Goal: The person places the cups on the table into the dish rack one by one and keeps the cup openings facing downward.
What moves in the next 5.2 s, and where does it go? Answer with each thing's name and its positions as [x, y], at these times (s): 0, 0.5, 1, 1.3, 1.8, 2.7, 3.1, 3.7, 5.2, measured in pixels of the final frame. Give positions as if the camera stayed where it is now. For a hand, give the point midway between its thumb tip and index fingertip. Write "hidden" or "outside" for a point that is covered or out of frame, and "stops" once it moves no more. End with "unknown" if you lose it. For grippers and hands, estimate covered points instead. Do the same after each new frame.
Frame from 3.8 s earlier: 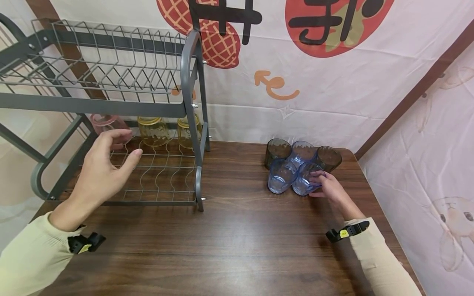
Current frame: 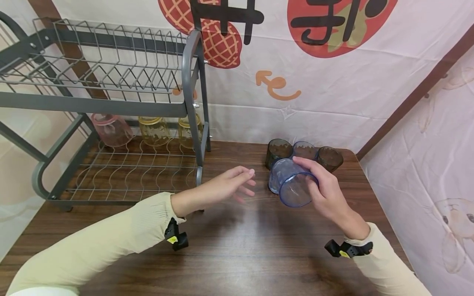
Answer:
clear blue plastic cup: [293, 185] [284, 187] [275, 190] [273, 190] [268, 190] [265, 192] [263, 191] [261, 191] [253, 191]
left hand: [245, 174] [247, 173] [256, 176] [257, 176] [256, 173] [257, 178] [256, 179] [255, 180] [247, 186]
right hand: [292, 167] [283, 176] [274, 182] [274, 182] [267, 190] [272, 194] [273, 191] [278, 185] [287, 163]

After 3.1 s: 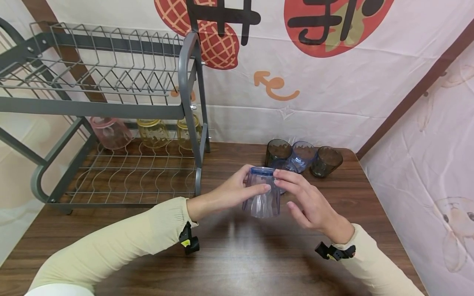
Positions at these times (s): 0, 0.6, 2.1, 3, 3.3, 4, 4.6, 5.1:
clear blue plastic cup: [262, 192] [260, 191] [252, 191] [244, 196] [241, 197] [221, 195] [197, 191] [175, 181]
left hand: [255, 179] [254, 181] [246, 187] [239, 193] [234, 194] [214, 189] [188, 184] [165, 175]
right hand: [272, 192] [276, 186] [286, 163] [286, 167] [284, 168] stops

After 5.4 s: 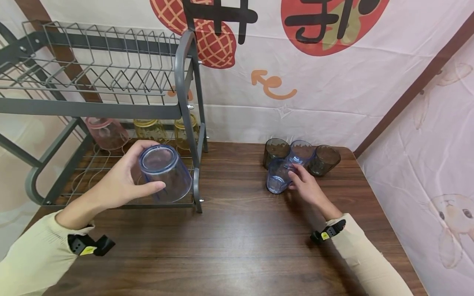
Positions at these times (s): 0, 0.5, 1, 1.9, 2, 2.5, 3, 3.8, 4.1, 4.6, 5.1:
clear blue plastic cup: [166, 173] [165, 160] [170, 153] [179, 150] [179, 151] [181, 151] stops
left hand: [154, 166] [154, 152] [159, 145] [170, 146] [171, 146] [173, 147] [175, 146] [174, 146] [170, 144] [161, 143] [154, 152]

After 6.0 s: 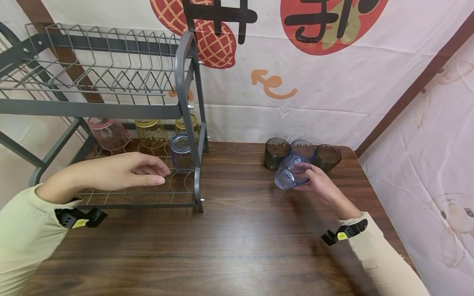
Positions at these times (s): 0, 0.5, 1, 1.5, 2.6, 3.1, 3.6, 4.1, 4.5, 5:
clear blue plastic cup: [291, 173] [291, 170] [291, 169] [288, 170] [274, 179] [265, 185] [259, 186] stops
left hand: [157, 177] [174, 179] [204, 185] [224, 182] [238, 171] [245, 169] [249, 168] [251, 169] [249, 171] [246, 168]
right hand: [289, 170] [290, 167] [289, 165] [286, 164] [271, 164] [263, 173] [259, 179] [259, 179] [254, 179] [251, 185]

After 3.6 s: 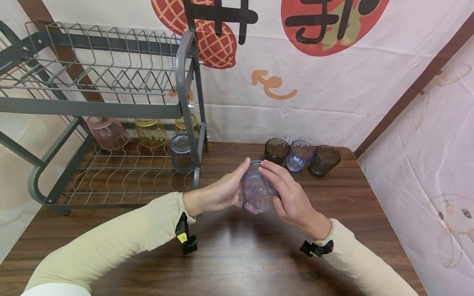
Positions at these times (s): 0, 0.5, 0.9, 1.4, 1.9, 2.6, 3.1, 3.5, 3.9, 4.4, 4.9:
clear blue plastic cup: [259, 187] [258, 187] [257, 186] [256, 185] [252, 183] [247, 183] [245, 182] [243, 182] [239, 184] [230, 185] [221, 187]
left hand: [249, 168] [251, 169] [249, 171] [246, 168] [241, 169] [240, 171] [239, 173] [238, 175] [235, 176] [225, 176] [216, 177]
right hand: [259, 180] [259, 180] [254, 180] [251, 186] [259, 180] [272, 171] [284, 161] [292, 153] [299, 147] [316, 137] [326, 137]

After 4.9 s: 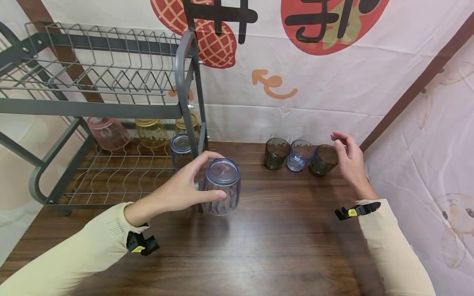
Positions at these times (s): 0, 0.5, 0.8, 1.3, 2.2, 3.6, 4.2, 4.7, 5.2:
clear blue plastic cup: [221, 187] [205, 183] [190, 182] [168, 176] [144, 157] [146, 152] stops
left hand: [216, 176] [197, 172] [181, 171] [158, 166] [131, 147] [134, 143] [134, 141] [133, 141] [129, 137]
right hand: [326, 136] [330, 142] [329, 147] [326, 151] [323, 155] [323, 156] [322, 157] stops

